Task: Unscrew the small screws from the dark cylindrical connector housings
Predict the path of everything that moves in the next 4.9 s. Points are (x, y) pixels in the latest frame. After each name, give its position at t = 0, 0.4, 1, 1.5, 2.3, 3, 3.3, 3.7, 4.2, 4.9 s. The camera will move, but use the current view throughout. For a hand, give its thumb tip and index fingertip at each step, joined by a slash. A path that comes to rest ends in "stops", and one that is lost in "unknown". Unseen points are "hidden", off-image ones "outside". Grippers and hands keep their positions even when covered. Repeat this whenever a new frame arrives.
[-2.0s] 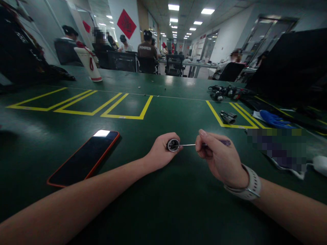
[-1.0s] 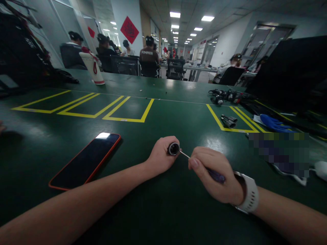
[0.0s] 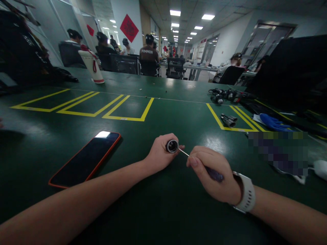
purple-handled screwdriver: (203, 166) (208, 147) (207, 156) (210, 150) (211, 155) (209, 153) (208, 150) (206, 147) (212, 152) (206, 147)
dark cylindrical connector housing: (172, 146) (173, 147) (178, 155) (176, 151) (176, 152) (178, 157) (179, 159) (176, 152) (176, 150) (178, 155)
left hand: (185, 149)/(176, 150) (185, 151)/(179, 150) (185, 157)/(183, 158) (186, 155)/(182, 154) (184, 154)/(180, 154) (188, 160)/(184, 159) (188, 162)/(184, 160) (189, 158)/(182, 154) (190, 157)/(181, 153) (189, 159)/(182, 159)
right hand: (192, 160)/(191, 174) (200, 136)/(197, 155) (192, 148)/(197, 167) (200, 137)/(199, 158) (199, 143)/(201, 164) (193, 140)/(200, 164) (193, 137)/(199, 162) (198, 132)/(198, 152) (199, 140)/(201, 161) (198, 131)/(199, 153)

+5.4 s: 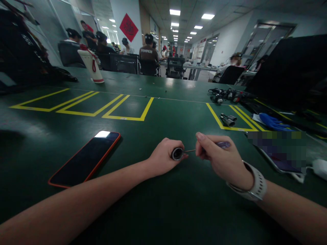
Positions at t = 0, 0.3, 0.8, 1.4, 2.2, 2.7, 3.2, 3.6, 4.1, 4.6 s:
purple-handled screwdriver: (208, 148) (205, 144) (209, 144) (202, 142) (238, 106) (256, 113) (257, 115) (240, 111) (236, 111) (204, 149)
dark cylindrical connector housing: (177, 154) (177, 154) (174, 149) (173, 147) (217, 111) (235, 118) (243, 121) (243, 121) (241, 120) (239, 119)
dark cylindrical connector housing: (231, 118) (231, 118) (231, 118) (231, 118) (231, 118) (231, 118) (231, 118) (236, 117) (241, 110) (187, 158)
left hand: (188, 157)/(181, 156) (189, 158)/(182, 158) (189, 154)/(181, 152) (189, 155)/(180, 150) (180, 149)/(181, 129) (182, 152)/(185, 137) (182, 152)/(185, 139) (182, 152)/(186, 140) (182, 151)/(186, 140) (193, 167)/(196, 149)
right hand: (196, 136)/(198, 157) (197, 128)/(199, 148) (203, 130)/(201, 150) (195, 145)/(192, 145) (219, 116)/(223, 110) (250, 113)/(254, 113) (246, 114)/(247, 113) (232, 113)/(233, 111) (228, 114)/(234, 115) (190, 156)/(196, 155)

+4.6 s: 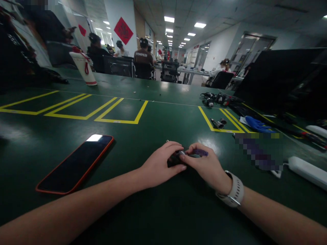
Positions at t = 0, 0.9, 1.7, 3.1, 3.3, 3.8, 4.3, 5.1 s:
purple-handled screwdriver: (193, 150) (196, 153) (181, 176) (207, 149) (214, 154) (207, 173) (205, 175) (201, 156)
dark cylindrical connector housing: (175, 159) (182, 155) (173, 141) (177, 147) (179, 149) (181, 152) (179, 154) (175, 149)
small dark screw: hidden hidden hidden (184, 158) (180, 149) hidden hidden hidden
left hand: (183, 168)/(186, 151) (178, 164)/(186, 162) (167, 139)/(171, 134) (177, 150)/(177, 139) (179, 153)/(179, 142) (183, 153)/(179, 146) (181, 154)/(179, 148) (177, 152)/(176, 142)
right hand: (180, 158)/(186, 157) (190, 158)/(187, 154) (181, 185)/(172, 180) (204, 140)/(202, 149) (206, 151)/(200, 155) (195, 172)/(189, 171) (193, 175)/(188, 172) (192, 153)/(192, 165)

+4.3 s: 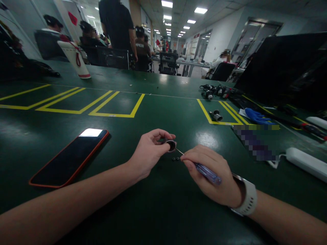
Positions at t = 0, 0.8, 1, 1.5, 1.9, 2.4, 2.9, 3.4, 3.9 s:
purple-handled screwdriver: (198, 167) (196, 148) (197, 146) (205, 145) (201, 157) (199, 166) (197, 169) (209, 152) (194, 151)
dark cylindrical connector housing: (171, 146) (168, 140) (168, 139) (170, 141) (172, 142) (170, 146) (170, 145) (168, 142) (168, 139)
small dark screw: (177, 159) (177, 159) (179, 161) (172, 141) hidden hidden hidden hidden hidden
left hand: (175, 146)/(172, 140) (171, 144)/(170, 134) (172, 144)/(170, 134) (172, 144)/(173, 133) (176, 145)/(175, 135) (174, 144)/(176, 138) (174, 144)/(176, 138) (172, 142)/(171, 134) (171, 143)/(169, 132)
right hand: (186, 166)/(180, 164) (186, 145)/(186, 157) (187, 141)/(187, 154) (198, 143)/(191, 147) (189, 157)/(183, 156) (187, 166)/(180, 162) (186, 167)/(179, 165) (195, 150)/(191, 160) (184, 149)/(183, 159)

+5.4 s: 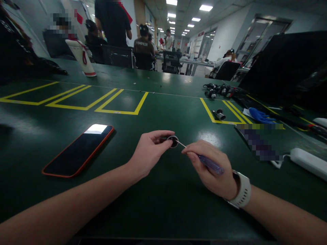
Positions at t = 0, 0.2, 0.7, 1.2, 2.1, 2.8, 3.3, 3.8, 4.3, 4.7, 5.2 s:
purple-handled screwdriver: (201, 158) (199, 161) (198, 166) (196, 167) (218, 156) (213, 136) (211, 127) (195, 149) (177, 125) (213, 114) (211, 125)
dark cylindrical connector housing: (173, 142) (172, 142) (171, 143) (171, 143) (169, 142) (173, 145) (177, 131) (176, 130) (175, 129) (185, 127) (201, 124)
dark cylindrical connector housing: (220, 116) (220, 116) (220, 116) (220, 116) (220, 116) (217, 115) (198, 129) (175, 149) (166, 151) (167, 148) (167, 145)
left hand: (176, 142)/(176, 133) (175, 141)/(177, 134) (175, 141)/(176, 135) (175, 141)/(176, 135) (172, 140)/(174, 135) (175, 148)/(180, 142) (181, 133)/(183, 127) (177, 161)/(185, 145) (169, 157)/(174, 145) (167, 154)/(173, 143) (166, 151)/(174, 143)
right hand: (189, 157)/(183, 156) (187, 160)/(181, 157) (187, 164)/(180, 162) (185, 164)/(178, 162) (203, 150)/(195, 145) (217, 118)/(218, 114) (196, 128)/(202, 127) (178, 156)/(184, 151) (170, 132)/(172, 128) (206, 117)/(209, 113) (221, 115)/(222, 112)

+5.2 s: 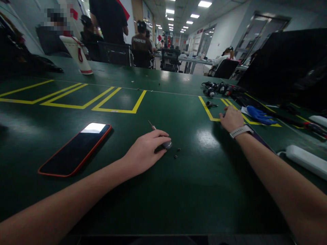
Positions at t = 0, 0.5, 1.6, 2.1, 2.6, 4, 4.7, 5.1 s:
purple-handled screwdriver: (209, 123) (204, 144) (199, 143) (202, 146) (194, 160) (202, 145) (200, 152) (206, 143)
dark cylindrical connector housing: (195, 116) (214, 108) stops
dark cylindrical connector housing: (165, 144) (163, 134) (165, 140) (165, 140) (165, 142) stops
small dark screw: (175, 157) (175, 157) (178, 154) (170, 144) hidden hidden hidden hidden
small dark screw: (179, 150) (179, 150) (179, 150) (179, 150) (179, 150) (179, 153) (181, 156) (169, 144)
left hand: (164, 149)/(172, 141) (162, 137)/(162, 127) (166, 143)/(166, 132) (166, 144)/(166, 131) (169, 145)/(167, 134) (167, 145)/(168, 137) (169, 145)/(168, 135) (168, 144)/(169, 134)
right hand: (220, 113)/(220, 110) (196, 132)/(192, 147) (190, 136)/(189, 149) (195, 140)/(189, 146) (183, 160)/(179, 161) (192, 137)/(194, 149) (188, 145)/(196, 159) (201, 137)/(197, 146)

